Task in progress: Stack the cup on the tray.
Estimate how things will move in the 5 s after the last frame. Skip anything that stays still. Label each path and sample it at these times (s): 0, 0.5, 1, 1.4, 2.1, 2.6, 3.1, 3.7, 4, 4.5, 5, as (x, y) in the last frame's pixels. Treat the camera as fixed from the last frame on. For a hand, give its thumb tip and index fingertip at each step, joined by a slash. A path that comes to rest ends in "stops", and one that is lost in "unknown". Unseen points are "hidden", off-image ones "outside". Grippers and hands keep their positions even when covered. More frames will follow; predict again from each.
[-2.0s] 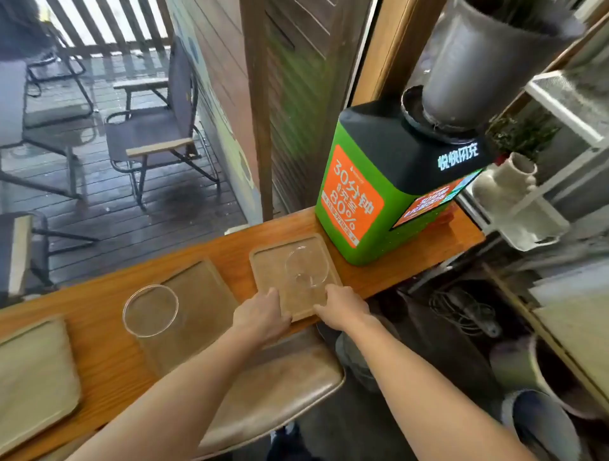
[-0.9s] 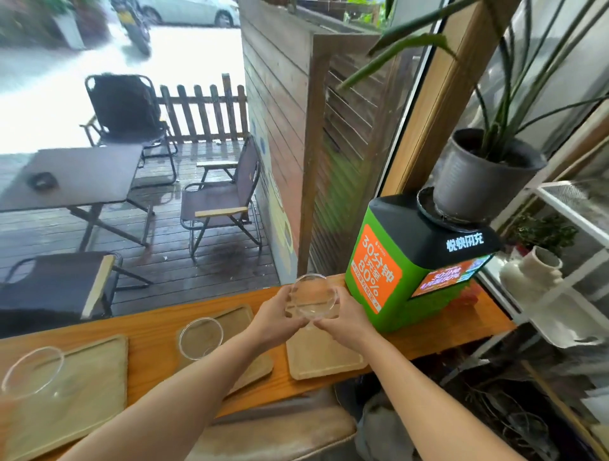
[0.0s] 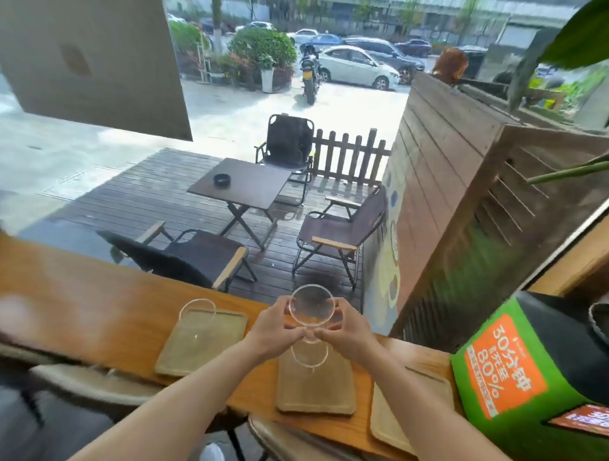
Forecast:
clear plastic cup: (311, 309) (226, 280) (188, 274) (189, 286) (193, 306) (191, 318) (193, 321) stops
left hand: (310, 330)/(300, 301) (223, 296)/(215, 274) (184, 288)/(179, 267) (182, 301)/(180, 268) (187, 322)/(188, 288) (188, 331)/(190, 302) (185, 332)/(188, 300) (222, 312)/(229, 294) (264, 340)/(275, 323) (276, 373)/(281, 360) (291, 366)/(293, 340)
right hand: (310, 332)/(322, 304) (226, 300)/(237, 277) (183, 292)/(199, 273) (181, 304)/(201, 284) (181, 321)/(198, 306) (182, 335)/(194, 318) (191, 340)/(204, 323) (243, 318)/(260, 307) (265, 361)/(280, 358) (303, 392)/(326, 377) (307, 375)/(328, 349)

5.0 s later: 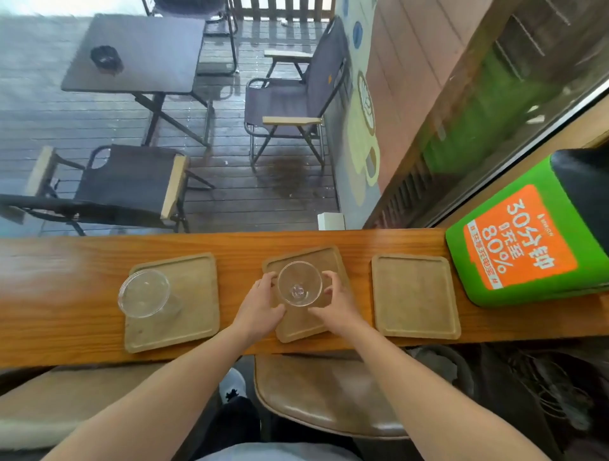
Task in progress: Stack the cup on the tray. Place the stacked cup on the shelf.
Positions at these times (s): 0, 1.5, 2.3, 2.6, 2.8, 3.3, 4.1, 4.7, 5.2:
clear plastic cup: (148, 296) (148, 296) (148, 296) (148, 296) (148, 296) (148, 296) (161, 293) (157, 266) (243, 249)
clear plastic cup: (300, 286) (98, 250) (107, 289) (113, 298) (118, 302) (130, 298) (145, 292) (140, 265) (223, 251)
clear plastic cup: (151, 298) (151, 298) (151, 298) (151, 298) (151, 298) (151, 298) (158, 296) (155, 271) (238, 257)
left hand: (285, 304)/(279, 273) (120, 266)/(84, 235) (115, 301)/(93, 270) (119, 313)/(106, 280) (123, 318)/(114, 285) (138, 314)/(129, 281) (146, 324)/(137, 290) (151, 290)/(149, 265) (220, 277)/(227, 248)
right hand: (306, 308)/(322, 271) (125, 272)/(129, 230) (126, 305)/(135, 258) (126, 317)/(136, 276) (138, 315)/(137, 289) (146, 314)/(151, 285) (163, 319)/(163, 291) (141, 300)/(164, 263) (211, 282)/(260, 250)

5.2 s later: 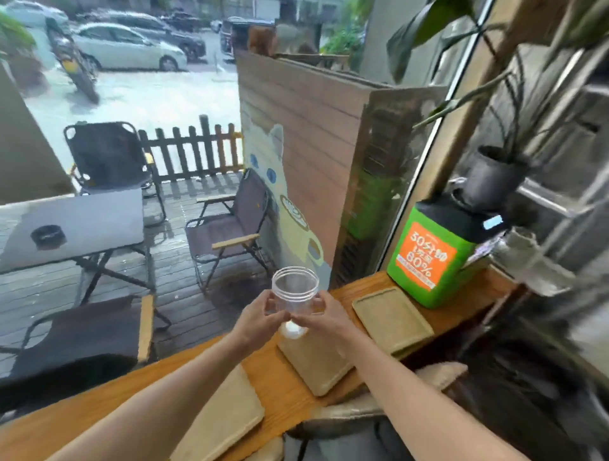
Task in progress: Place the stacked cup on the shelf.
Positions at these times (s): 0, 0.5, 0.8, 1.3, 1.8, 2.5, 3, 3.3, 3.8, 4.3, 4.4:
clear plastic cup: (295, 296) (480, 374) outside outside outside outside outside outside (601, 253) (573, 259) (571, 259)
clear plastic cup: (295, 290) (493, 372) outside outside outside outside outside outside (605, 251) (576, 257) (574, 257)
clear plastic cup: (295, 301) (473, 381) outside outside outside outside outside outside (600, 255) (573, 261) (571, 260)
left hand: (291, 314)/(284, 299) (478, 393)/(467, 357) outside outside outside outside outside outside (590, 268)/(575, 257) (560, 275)/(549, 265) (558, 275)/(545, 266)
right hand: (289, 317)/(305, 294) (454, 382)/(493, 364) outside outside outside outside outside outside (592, 268)/(592, 260) (568, 275)/(566, 264) (568, 275)/(565, 264)

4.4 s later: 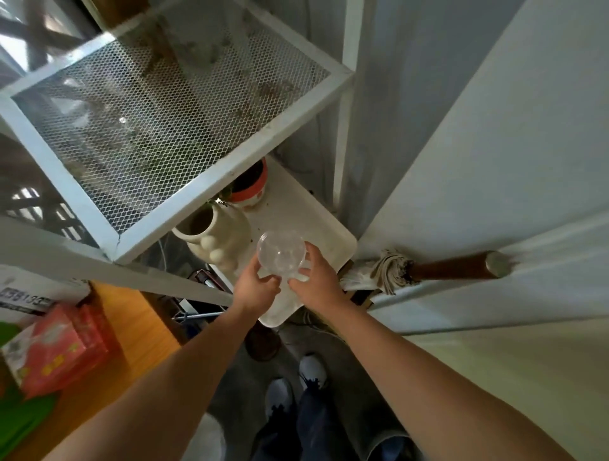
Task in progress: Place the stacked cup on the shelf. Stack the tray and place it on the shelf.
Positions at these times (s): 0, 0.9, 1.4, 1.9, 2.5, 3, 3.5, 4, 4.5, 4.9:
clear plastic cup: (282, 254) (230, 355) hidden hidden hidden hidden hidden hidden hidden hidden
clear plastic cup: (282, 253) (228, 348) hidden hidden hidden hidden hidden hidden hidden hidden
clear plastic cup: (282, 257) (232, 364) hidden hidden hidden hidden hidden hidden hidden hidden
left hand: (278, 278)/(269, 251) outside outside outside outside outside outside unknown
right hand: (290, 280)/(301, 241) (174, 447)/(195, 443) outside outside outside outside outside outside outside outside

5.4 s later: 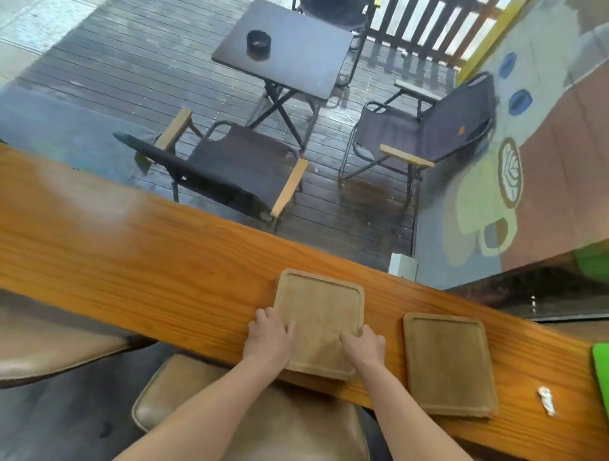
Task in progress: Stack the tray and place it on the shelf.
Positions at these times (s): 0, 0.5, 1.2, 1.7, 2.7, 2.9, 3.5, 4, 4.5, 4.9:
light wooden tray: (319, 323) (316, 324) (326, 351) (326, 351) (326, 351) (326, 351) hidden hidden hidden hidden
dark wooden tray: (449, 364) (449, 364) (442, 361) (430, 366) (321, 314) (314, 321) (312, 323) stops
left hand: (292, 317)/(275, 316) (288, 317)/(270, 313) (434, 349)/(413, 332) (428, 362)/(397, 352) (296, 319)/(284, 304) (288, 325)/(273, 313) (281, 328)/(271, 310) (283, 319)/(266, 322) (279, 311)/(262, 325) (284, 297)/(266, 312)
right hand: (344, 332)/(361, 326) (349, 333)/(360, 327) (496, 370)/(509, 355) (474, 372)/(488, 380) (349, 325)/(365, 325) (342, 327)/(363, 327) (340, 331)/(355, 334) (344, 325)/(352, 336) (351, 334)/(358, 346) (351, 318)/(357, 337)

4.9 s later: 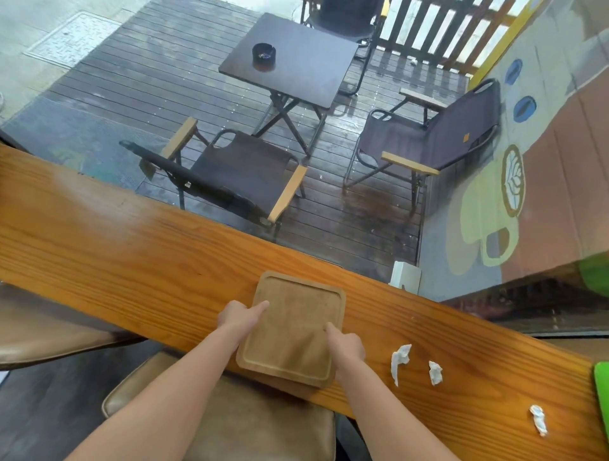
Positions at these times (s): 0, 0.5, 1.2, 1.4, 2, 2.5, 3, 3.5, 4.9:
light wooden tray: hidden hidden (328, 417) outside outside hidden outside outside outside
dark wooden tray: (292, 328) (298, 343) (370, 366) (427, 442) outside hidden hidden hidden outside
light wooden tray: hidden hidden (324, 428) outside outside hidden outside outside outside
left hand: (264, 300)/(249, 315) (295, 326)/(264, 325) (375, 350)/(344, 324) (452, 435)/(400, 369) outside unknown
right hand: (329, 324)/(337, 344) (314, 335)/(332, 347) (402, 379)/(416, 392) outside unknown

